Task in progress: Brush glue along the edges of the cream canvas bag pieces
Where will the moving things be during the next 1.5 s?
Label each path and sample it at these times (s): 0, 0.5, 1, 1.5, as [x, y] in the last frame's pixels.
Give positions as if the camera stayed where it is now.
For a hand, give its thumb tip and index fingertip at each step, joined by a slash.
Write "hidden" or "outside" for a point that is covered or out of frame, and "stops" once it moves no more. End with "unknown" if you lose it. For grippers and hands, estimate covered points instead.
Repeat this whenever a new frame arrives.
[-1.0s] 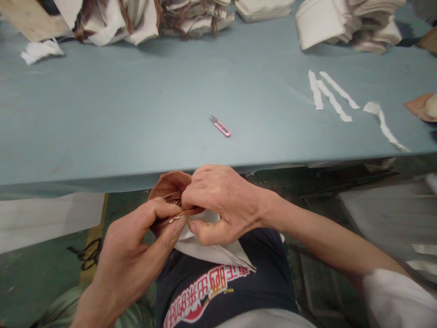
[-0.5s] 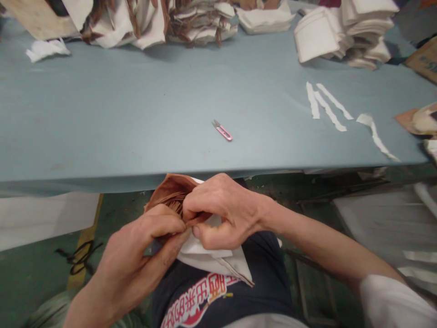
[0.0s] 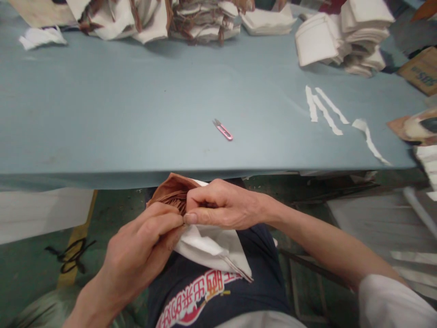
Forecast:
left hand: [179, 224]/[185, 226] [193, 232]/[189, 241] [198, 239]/[189, 256] [181, 215]/[170, 228]
right hand: [184, 222]/[206, 220] [208, 220]/[212, 224] [198, 245]/[216, 237] [187, 221]/[212, 225]

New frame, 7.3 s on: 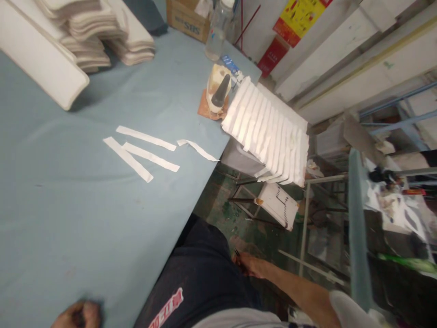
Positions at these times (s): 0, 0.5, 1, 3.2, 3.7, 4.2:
pink thread snips: hidden hidden hidden [214, 146] [207, 131] [205, 132]

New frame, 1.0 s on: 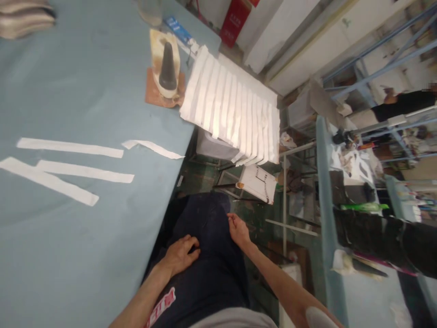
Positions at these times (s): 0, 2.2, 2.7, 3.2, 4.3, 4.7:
pink thread snips: hidden [176, 143] [162, 127] stops
twisted white strip: [154, 148] [154, 148] [154, 148] [144, 149] [131, 141] [67, 93]
flat white strip: [49, 180] [49, 180] [49, 180] [49, 180] [41, 187] [39, 187]
right hand: [224, 218]/[225, 216] [175, 146]/[175, 144] [162, 130]/[161, 127] [160, 154]/[161, 143] [147, 141]/[153, 146] [68, 76]/[62, 77]

